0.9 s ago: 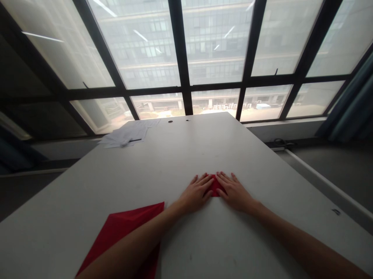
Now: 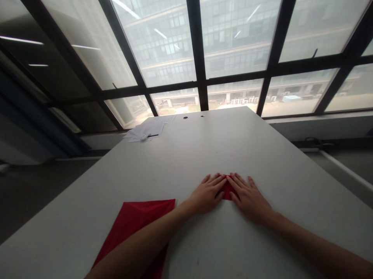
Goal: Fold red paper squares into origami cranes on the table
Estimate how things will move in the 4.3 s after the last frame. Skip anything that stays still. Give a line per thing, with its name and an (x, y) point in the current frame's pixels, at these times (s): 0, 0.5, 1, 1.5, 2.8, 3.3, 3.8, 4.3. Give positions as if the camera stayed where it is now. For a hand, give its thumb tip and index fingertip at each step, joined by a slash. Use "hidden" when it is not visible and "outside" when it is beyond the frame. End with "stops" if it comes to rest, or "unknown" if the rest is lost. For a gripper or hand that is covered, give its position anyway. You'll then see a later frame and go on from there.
left hand: (225, 193)/(231, 178) (222, 191)/(230, 178) (219, 184)/(227, 177) (213, 178)/(219, 173) (226, 192)/(234, 188) (226, 193)/(234, 188) (225, 192)/(232, 187) (225, 192)/(228, 186)
right hand: (233, 193)/(227, 177) (232, 193)/(228, 177) (233, 192)/(229, 175) (233, 192)/(227, 178) (237, 188)/(229, 180) stops

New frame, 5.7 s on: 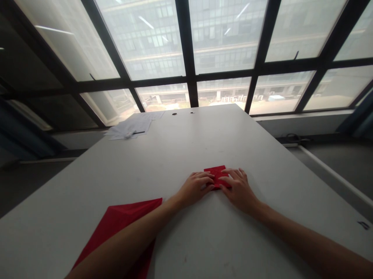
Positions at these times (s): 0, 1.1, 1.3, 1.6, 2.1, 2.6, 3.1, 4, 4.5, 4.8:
left hand: (215, 187)/(216, 186) (214, 185)/(216, 184) (211, 181)/(213, 181) (210, 182)/(216, 181) (219, 199)/(224, 182) (217, 193)/(221, 176) (218, 193)/(221, 175) (213, 184)/(214, 170) (215, 192)/(217, 177) (215, 194)/(218, 179)
right hand: (222, 185)/(218, 181) (223, 182)/(220, 186) (224, 181)/(221, 185) (225, 181)/(223, 181) (231, 175)/(226, 175) (219, 189)/(224, 172) (218, 191)/(217, 175) (218, 189)/(215, 187) (235, 180)/(226, 172) (236, 182)/(224, 173)

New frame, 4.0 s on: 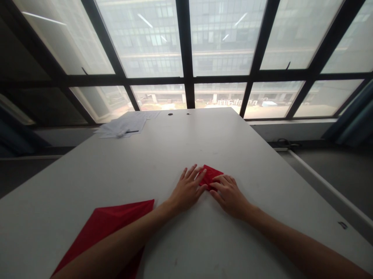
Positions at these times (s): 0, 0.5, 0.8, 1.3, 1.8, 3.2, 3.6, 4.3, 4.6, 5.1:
left hand: (207, 186)/(208, 172) (208, 194)/(211, 179) (208, 196)/(212, 181) (207, 197)/(215, 182) (208, 193)/(215, 189) (206, 197)/(213, 202) (208, 194)/(214, 199) (207, 194)/(213, 199) (207, 194)/(213, 198) (202, 190)/(212, 192)
right hand: (211, 191)/(209, 189) (228, 182)/(220, 175) (229, 184)/(218, 175) (220, 181)/(215, 178) (219, 182)/(217, 183) (220, 180)/(216, 181) (210, 193)/(204, 180) (210, 193)/(205, 180) (213, 190)/(215, 173) (212, 190)/(211, 176)

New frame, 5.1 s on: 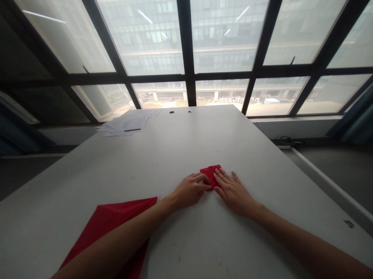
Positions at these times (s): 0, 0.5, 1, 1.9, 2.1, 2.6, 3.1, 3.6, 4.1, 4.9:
small folded red paper square: (212, 177) (212, 177) (211, 177) (212, 177) (212, 177) (212, 177) (213, 177) (214, 178) (213, 179) (219, 190)
left hand: (204, 188)/(214, 189) (206, 190)/(213, 194) (205, 189)/(212, 193) (205, 188)/(214, 189) (205, 187)/(216, 186) (205, 187)/(216, 186) (202, 184)/(215, 179) (207, 185)/(213, 183) (209, 189)/(213, 183) (210, 192)/(214, 192)
right hand: (215, 188)/(213, 174) (216, 187)/(213, 173) (216, 187)/(212, 171) (211, 192)/(210, 174) (212, 191)/(211, 172) (213, 189)/(211, 172) (212, 190)/(209, 175) (211, 191)/(210, 174) (213, 186)/(212, 174) (222, 185)/(223, 174)

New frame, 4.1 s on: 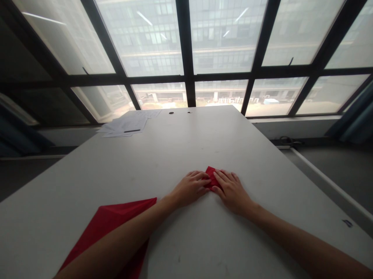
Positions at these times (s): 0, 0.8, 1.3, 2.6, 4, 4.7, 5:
small folded red paper square: (213, 179) (219, 191) (213, 183) (213, 182) (213, 176) stops
left hand: (209, 189)/(213, 184) (210, 193)/(214, 192) (207, 182)/(205, 164) (205, 186)/(207, 185) (209, 189)/(218, 182) (211, 195)/(214, 175) (209, 188)/(203, 170)
right hand: (213, 187)/(212, 174) (221, 186)/(223, 174) (219, 179)/(219, 166) (218, 192)/(217, 187) (223, 182)/(217, 185) stops

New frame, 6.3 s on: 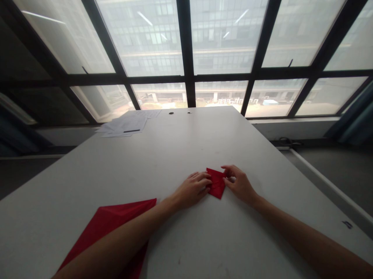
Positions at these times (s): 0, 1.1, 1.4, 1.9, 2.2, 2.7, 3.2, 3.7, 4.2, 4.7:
left hand: (210, 189)/(214, 186) (206, 186)/(214, 182) (206, 186)/(215, 177) (207, 186)/(214, 176) (206, 186)/(211, 170) (211, 193)/(213, 189) (210, 190)/(214, 178) (201, 180)/(208, 176) (205, 182)/(208, 171) (203, 181)/(206, 170)
right hand: (226, 178)/(221, 169) (217, 193)/(214, 197) (220, 182)/(213, 177) (218, 186)/(213, 180) (218, 187)/(213, 179) (218, 188)/(212, 182) (218, 184)/(214, 178) (221, 182)/(215, 180) (219, 183)/(214, 177) (221, 181)/(215, 176)

